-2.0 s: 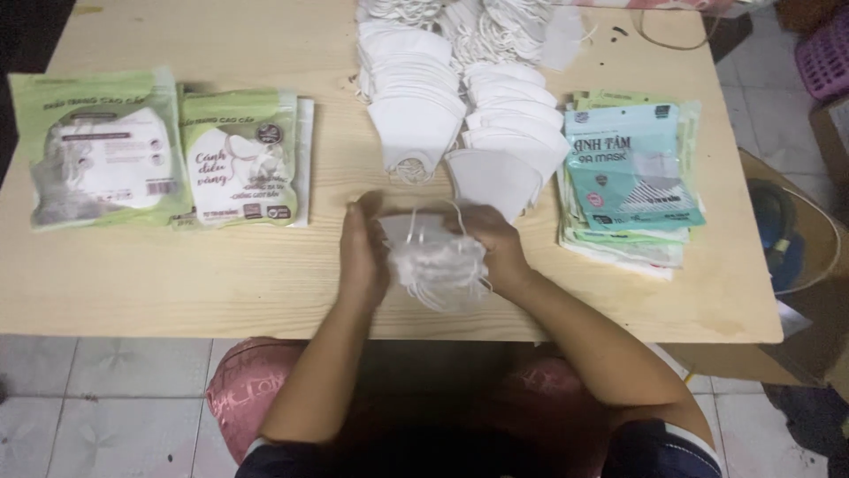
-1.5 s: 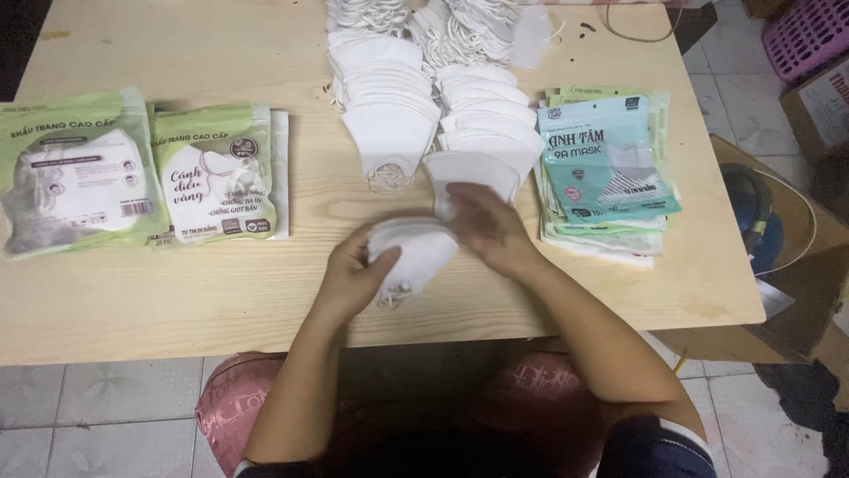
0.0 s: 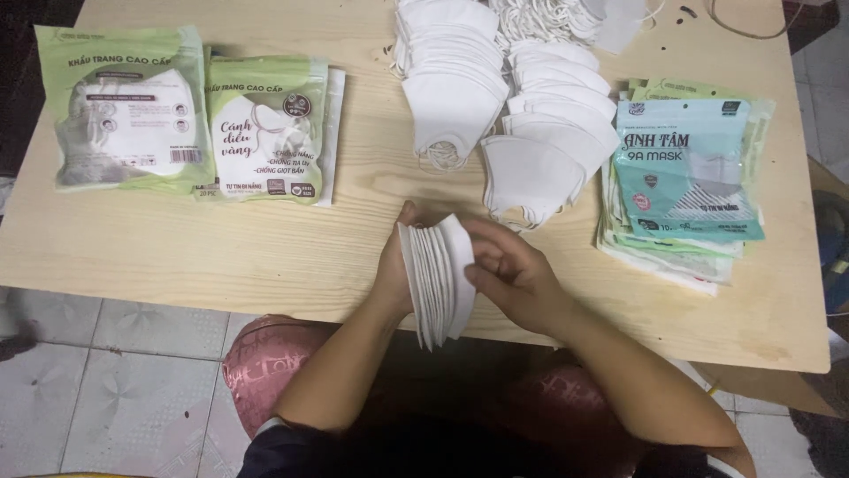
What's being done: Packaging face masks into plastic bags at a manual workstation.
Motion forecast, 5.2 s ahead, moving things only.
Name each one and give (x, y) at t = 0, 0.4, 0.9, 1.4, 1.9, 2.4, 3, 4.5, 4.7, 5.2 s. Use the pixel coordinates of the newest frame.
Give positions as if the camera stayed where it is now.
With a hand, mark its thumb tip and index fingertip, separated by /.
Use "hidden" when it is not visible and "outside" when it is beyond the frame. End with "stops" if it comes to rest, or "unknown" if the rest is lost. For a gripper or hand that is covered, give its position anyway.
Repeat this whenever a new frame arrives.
stack of white face masks: (435, 279) (437, 286) (441, 286) (444, 287) (445, 287) (446, 288) (448, 288) (448, 285) (449, 284) (463, 241)
left hand: (414, 210)/(438, 224) (418, 212)/(445, 229) (421, 209)/(452, 227) (421, 214)/(450, 223) (421, 219)/(449, 227) (420, 222)/(445, 230) (424, 213)/(442, 235) (423, 207)/(444, 230) (423, 209)/(444, 234) (429, 204)/(381, 165)
right hand: (466, 272)/(457, 221) (458, 292)/(449, 258) (455, 295)/(451, 262) (461, 291)/(451, 262) (471, 278)/(457, 243) (459, 292)/(454, 244) (467, 280)/(460, 245) (459, 294)/(453, 259) (461, 289)/(454, 261) (488, 246)/(493, 199)

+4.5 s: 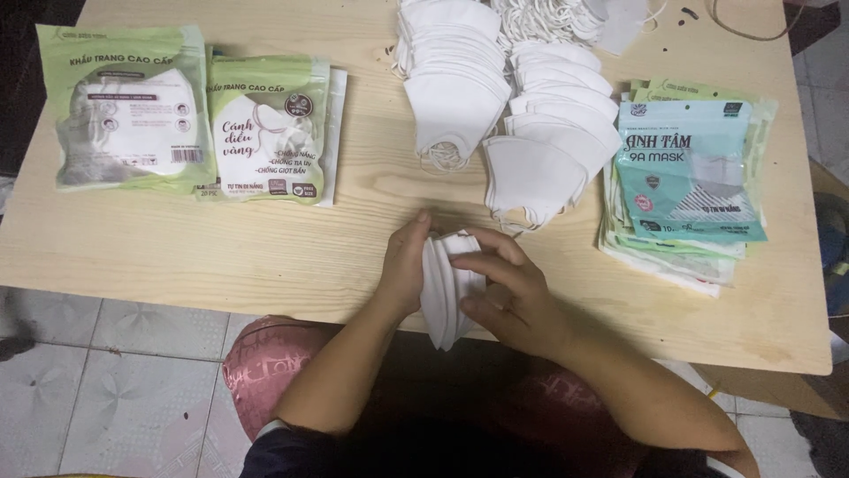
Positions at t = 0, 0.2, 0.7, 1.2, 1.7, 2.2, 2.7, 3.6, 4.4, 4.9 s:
stack of white face masks: (450, 285) (450, 284) (465, 241) (459, 214) (457, 218) (372, 168) (323, 159) (327, 190) (570, 184) (554, 193)
teal plastic mask bag: (688, 170) (688, 170) (688, 170) (688, 170) (688, 170) (692, 167) (699, 172) (410, 268) (413, 236) (413, 273)
left hand: (424, 207)/(445, 230) (425, 209)/(446, 234) (431, 204)/(383, 165) (457, 245)/(435, 195) (450, 245)/(439, 201) (382, 207)/(380, 180) (339, 202)/(338, 174) (343, 233)/(315, 198) (509, 260)/(472, 193) (493, 306)/(482, 231)
right hand: (461, 294)/(455, 258) (463, 289)/(455, 261) (489, 246)/(495, 199) (490, 240)/(498, 213) (488, 237)/(493, 204) (643, 251)/(652, 210) (673, 240)/(670, 242) (449, 166)/(413, 167) (580, 210)/(582, 182) (562, 215)/(568, 192)

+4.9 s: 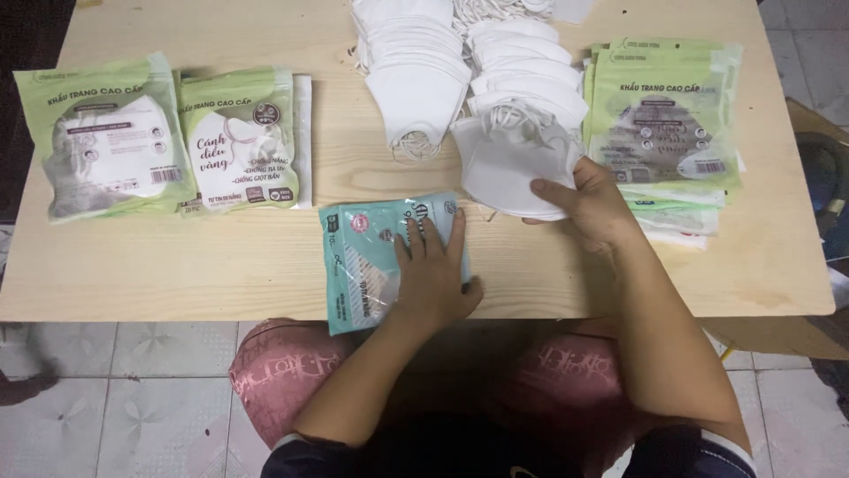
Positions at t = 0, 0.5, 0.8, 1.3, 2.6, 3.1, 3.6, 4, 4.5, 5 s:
stack of white face masks: (520, 165) (520, 168) (519, 167) (461, 219) (442, 254) (410, 277) (429, 259) (434, 257) (423, 260) (404, 286)
teal plastic mask bag: (393, 262) (388, 262) (368, 245) (377, 248) (362, 270) (403, 268) (444, 253) (445, 249) (434, 252) (416, 284)
left hand: (476, 285)/(457, 212) (455, 290)/(450, 231) (417, 246)/(416, 224) (435, 234)/(421, 216) (422, 247)/(401, 210) (460, 259)/(450, 218) (473, 286)/(461, 243) (482, 326)/(478, 257) (490, 332)/(468, 252) (421, 319)/(452, 292)
right hand: (530, 185)/(534, 162) (532, 187)/(537, 165) (532, 189)/(534, 169) (472, 233)/(469, 215) (432, 271)/(425, 256) (457, 271)/(448, 266) (493, 229)/(486, 227) (486, 253)/(473, 238) (474, 267)/(470, 256) (558, 289)/(518, 265)

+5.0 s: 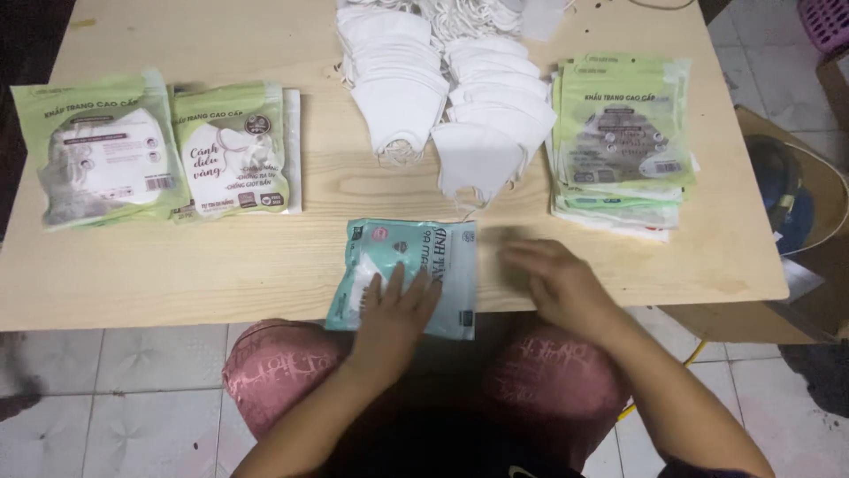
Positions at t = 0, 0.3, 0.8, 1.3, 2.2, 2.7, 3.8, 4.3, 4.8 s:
stack of white face masks: (393, 279) (411, 270) (434, 196) (405, 255) (285, 170) (223, 139) (237, 122) stops
teal plastic mask bag: (405, 278) (410, 248) (436, 178) (401, 240) (289, 163) (226, 138) (240, 120) stops
small bunch of white face masks: hidden hidden hidden hidden (434, 159) (434, 159) (467, 138) (501, 147) (449, 209)
left hand: (409, 313)/(438, 285) (371, 264)/(386, 263) (373, 268)/(377, 259) (380, 226)/(372, 207) (179, 234)/(135, 196) (157, 224)/(149, 164) (387, 215)/(401, 195) (444, 183)/(458, 171) (425, 201)/(431, 194)
right hand: (535, 277)/(498, 256) (468, 276)/(454, 215) (469, 183)/(462, 202) (438, 233)/(437, 231) (311, 171)/(324, 159) (247, 138)/(264, 132) (461, 147)/(465, 102) (513, 169)/(531, 116) (462, 196)/(464, 183)

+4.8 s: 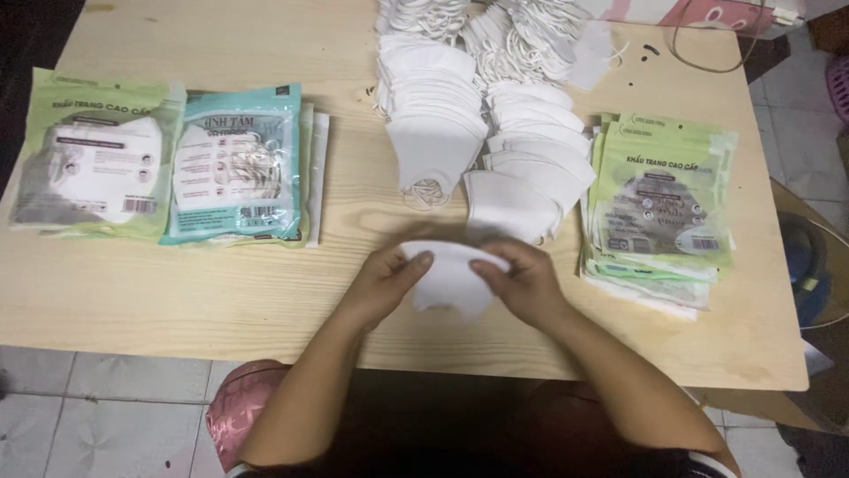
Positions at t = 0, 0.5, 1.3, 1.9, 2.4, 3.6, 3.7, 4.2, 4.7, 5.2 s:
small bunch of white face masks: (451, 275) (450, 275) (442, 267) (438, 262) (451, 271) (449, 268) (450, 268) (437, 265) (461, 281) (462, 283)
left hand: (426, 262)/(433, 252) (427, 253)/(442, 246) (412, 243)/(427, 237) (409, 245)/(420, 239) (415, 244)/(436, 240) (419, 247)/(433, 236) (418, 247)/(434, 237) (415, 247)/(428, 238) (423, 252)/(441, 242) (429, 257)/(442, 248)
right hand: (467, 265)/(470, 252) (511, 212)/(524, 174) (545, 196)/(541, 185) (553, 201)/(554, 196) (479, 241)/(478, 236) (528, 221)/(542, 187) (528, 219)/(543, 184) (513, 248)/(509, 241) (474, 258)/(473, 266) (471, 260)/(470, 266)

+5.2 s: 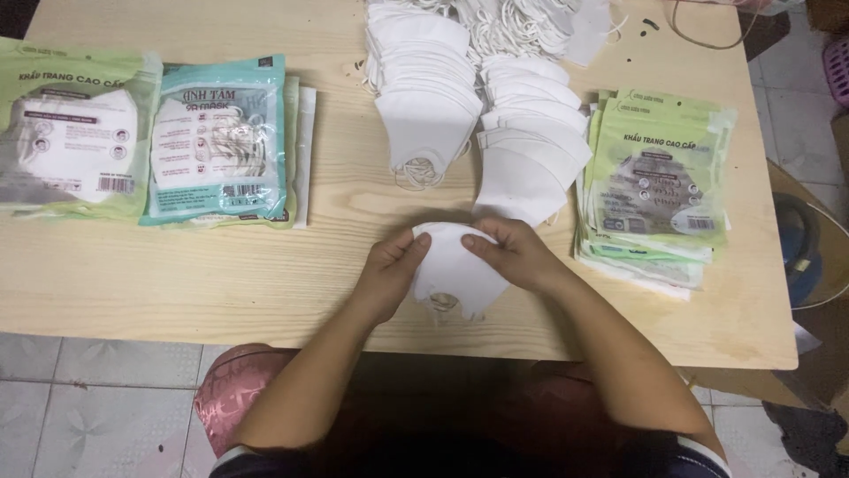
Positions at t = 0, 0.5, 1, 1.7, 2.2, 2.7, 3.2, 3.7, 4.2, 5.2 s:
small bunch of white face masks: (458, 266) (451, 260) (431, 252) (442, 275) (437, 276) (458, 318) (466, 282) (458, 273) (453, 266) (460, 274)
thick fanned pile of white face masks: (427, 102) (427, 102) (427, 102) (414, 109) (409, 121) (507, 227) (521, 195) (528, 185) stops
left hand: (424, 239)/(438, 230) (417, 234)/(431, 224) (414, 229)/(427, 219) (429, 259)/(448, 239) (431, 254)/(449, 234) (444, 292)/(467, 278) (441, 256)/(452, 250) (437, 247)/(447, 240) (428, 242)/(439, 236) (434, 247)/(447, 241)
right hand: (467, 242)/(467, 249) (524, 198)/(536, 164) (510, 218)/(510, 206) (421, 135)/(424, 40) (416, 127)/(429, 79) (514, 238)/(518, 174) (521, 211)/(538, 151) (523, 212)/(527, 187) (563, 212)/(566, 201) (472, 247)/(477, 240)

